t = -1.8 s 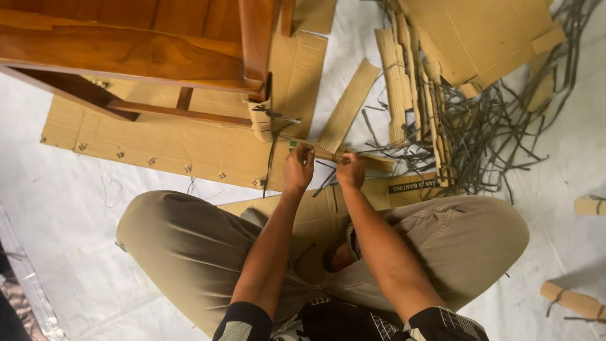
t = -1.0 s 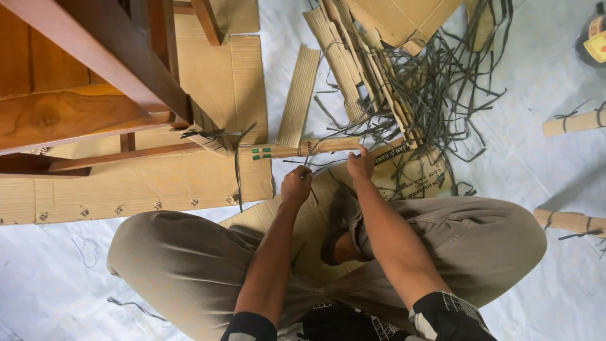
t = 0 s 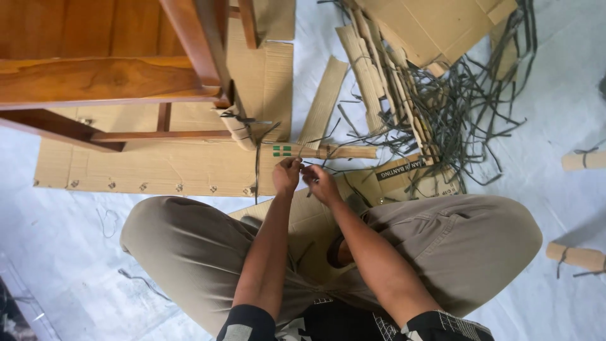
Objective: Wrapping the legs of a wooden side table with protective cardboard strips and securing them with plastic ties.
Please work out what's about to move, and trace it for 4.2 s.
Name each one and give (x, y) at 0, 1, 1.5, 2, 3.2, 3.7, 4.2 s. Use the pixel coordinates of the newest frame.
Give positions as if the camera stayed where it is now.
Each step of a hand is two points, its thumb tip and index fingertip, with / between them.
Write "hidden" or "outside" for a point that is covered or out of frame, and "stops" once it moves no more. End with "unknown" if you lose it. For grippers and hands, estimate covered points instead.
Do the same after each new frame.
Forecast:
black plastic tie: (305, 166) (252, 133) (249, 132) (248, 127) (255, 158) stops
left hand: (298, 160)/(301, 162) (231, 135)/(220, 121) (231, 132)/(229, 112) (231, 132)/(230, 133) (256, 161)/(255, 162) (261, 161)/(261, 163) (264, 163)/(263, 164)
right hand: (301, 178)/(303, 170) (258, 121)/(260, 114) (258, 122)/(264, 121) (250, 116)/(255, 117) (260, 171)/(259, 170) (253, 159)/(253, 156) (254, 160)/(255, 157)

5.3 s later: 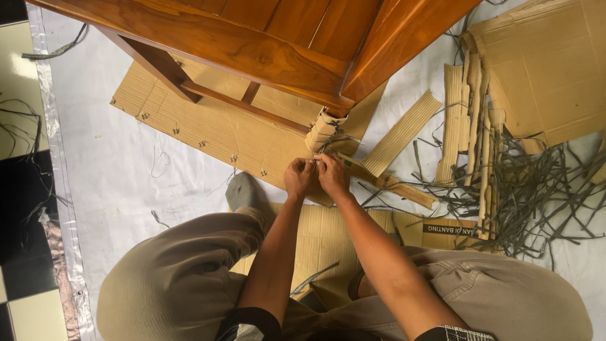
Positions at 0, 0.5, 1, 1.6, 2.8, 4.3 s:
left hand: (311, 162)/(309, 166) (308, 150)/(311, 155) (313, 153)/(314, 154) (314, 155)/(312, 155) (311, 158)/(310, 156) (316, 159)/(315, 162)
right hand: (320, 163)/(315, 158) (320, 161)/(317, 157) (318, 157)/(319, 157) (318, 159)/(318, 157) (330, 152)/(330, 149) (320, 153)/(319, 147)

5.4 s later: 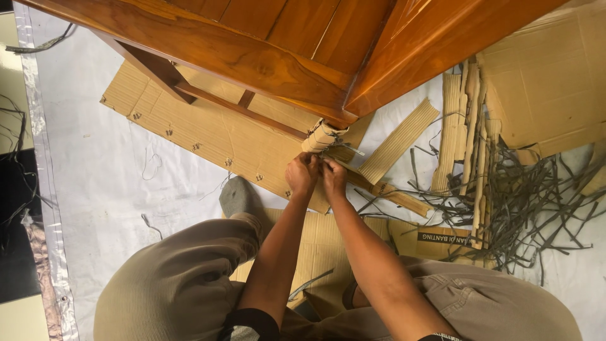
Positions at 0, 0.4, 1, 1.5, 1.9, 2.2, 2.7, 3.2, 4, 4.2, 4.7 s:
left hand: (314, 157)/(313, 159) (314, 158)/(315, 158) (317, 164)/(319, 162) (314, 161)/(315, 157) (312, 159)/(313, 154) (311, 156)/(311, 156) (309, 154)/(310, 155) (316, 156)/(314, 157) (314, 155)/(314, 155) (311, 157)/(312, 155) (305, 169)/(303, 165)
right hand: (319, 161)/(317, 160) (320, 158)/(320, 156) (322, 159)/(320, 154) (320, 158)/(318, 153) (319, 159)/(317, 155) (319, 158)/(317, 154) (332, 152)/(338, 152) (326, 161)/(328, 158) (316, 170)/(318, 168) (315, 176)/(315, 173) (314, 187)/(310, 175)

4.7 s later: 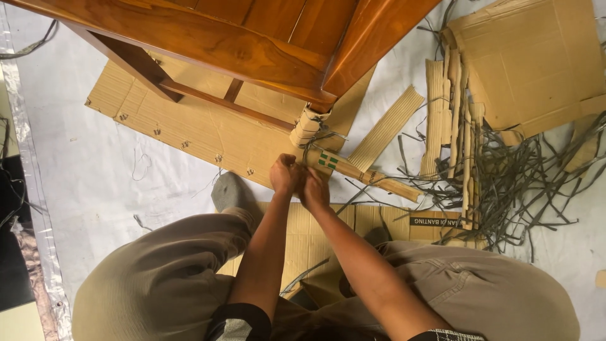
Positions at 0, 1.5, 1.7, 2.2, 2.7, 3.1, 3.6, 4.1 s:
wooden chair-like side table: (248, 40) (248, 40) (225, 11) outside outside outside outside (281, 6)
black plastic tie: (305, 154) (348, 105) stops
left hand: (296, 165)/(294, 162) (122, 31)/(137, 20) outside outside outside outside (147, 51)/(146, 49) (158, 66)/(153, 63)
right hand: (305, 183)/(301, 171) (397, 40)/outside (400, 28)/outside (327, 36)/(343, 23) (364, 6)/(370, 4) outside outside outside

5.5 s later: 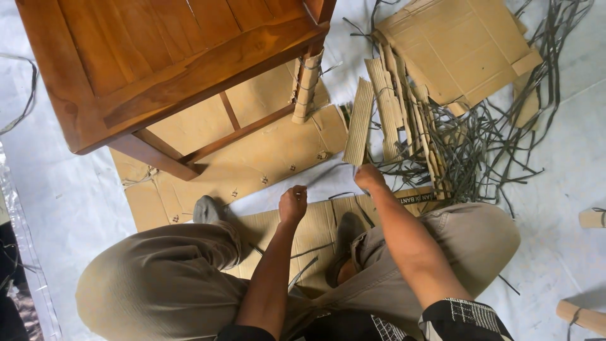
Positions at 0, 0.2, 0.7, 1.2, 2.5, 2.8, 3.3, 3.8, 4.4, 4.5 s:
folded cardboard strip with green print: (363, 170) (358, 152) (346, 158) (312, 159) (237, 139) stops
black plastic tie: hidden hidden hidden hidden (296, 189) (296, 189) (296, 189) (296, 189) (339, 190) (344, 189)
left hand: (304, 192)/(306, 190) (304, 191)/(306, 189) (315, 174)/(298, 163) (253, 168)/(251, 168) (185, 161)/(189, 170) (190, 161)/(191, 168) (192, 159)/(196, 164) (284, 181)/(283, 182) (328, 197)/(329, 196) (331, 197)/(331, 197)
right hand: (357, 172)/(359, 174) (354, 163)/(356, 166) (323, 173)/(328, 168) (290, 171)/(294, 164) (261, 120)/(267, 126) (267, 120)/(270, 126) (266, 120)/(267, 134) (304, 160)/(307, 164) (352, 193)/(353, 192) (362, 194)/(362, 194)

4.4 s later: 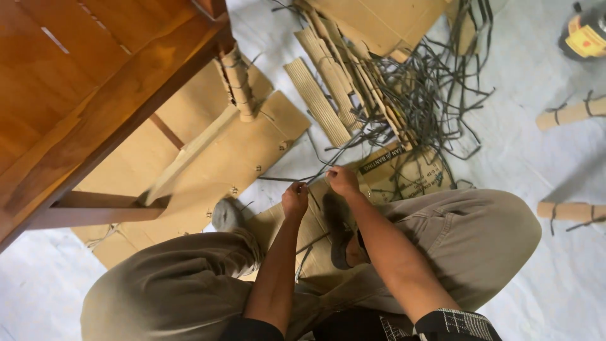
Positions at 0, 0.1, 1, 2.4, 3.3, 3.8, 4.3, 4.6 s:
black plastic tie: (312, 177) (317, 174) (317, 179) (249, 179) (236, 162) (243, 163) (227, 158) (229, 160)
left hand: (304, 186)/(305, 185) (307, 186)/(308, 185) (303, 187)/(304, 186) (235, 169)/(238, 170) (212, 147)/(209, 140) (220, 135)/(214, 130) (219, 127)/(211, 126) (219, 120)/(216, 122)
right hand: (328, 175)/(329, 173) (338, 173)/(338, 173) (343, 178)/(342, 174) (266, 179)/(269, 185) (256, 167)/(259, 168) (259, 161)/(259, 165) (230, 131)/(226, 128) (229, 135)/(225, 129)

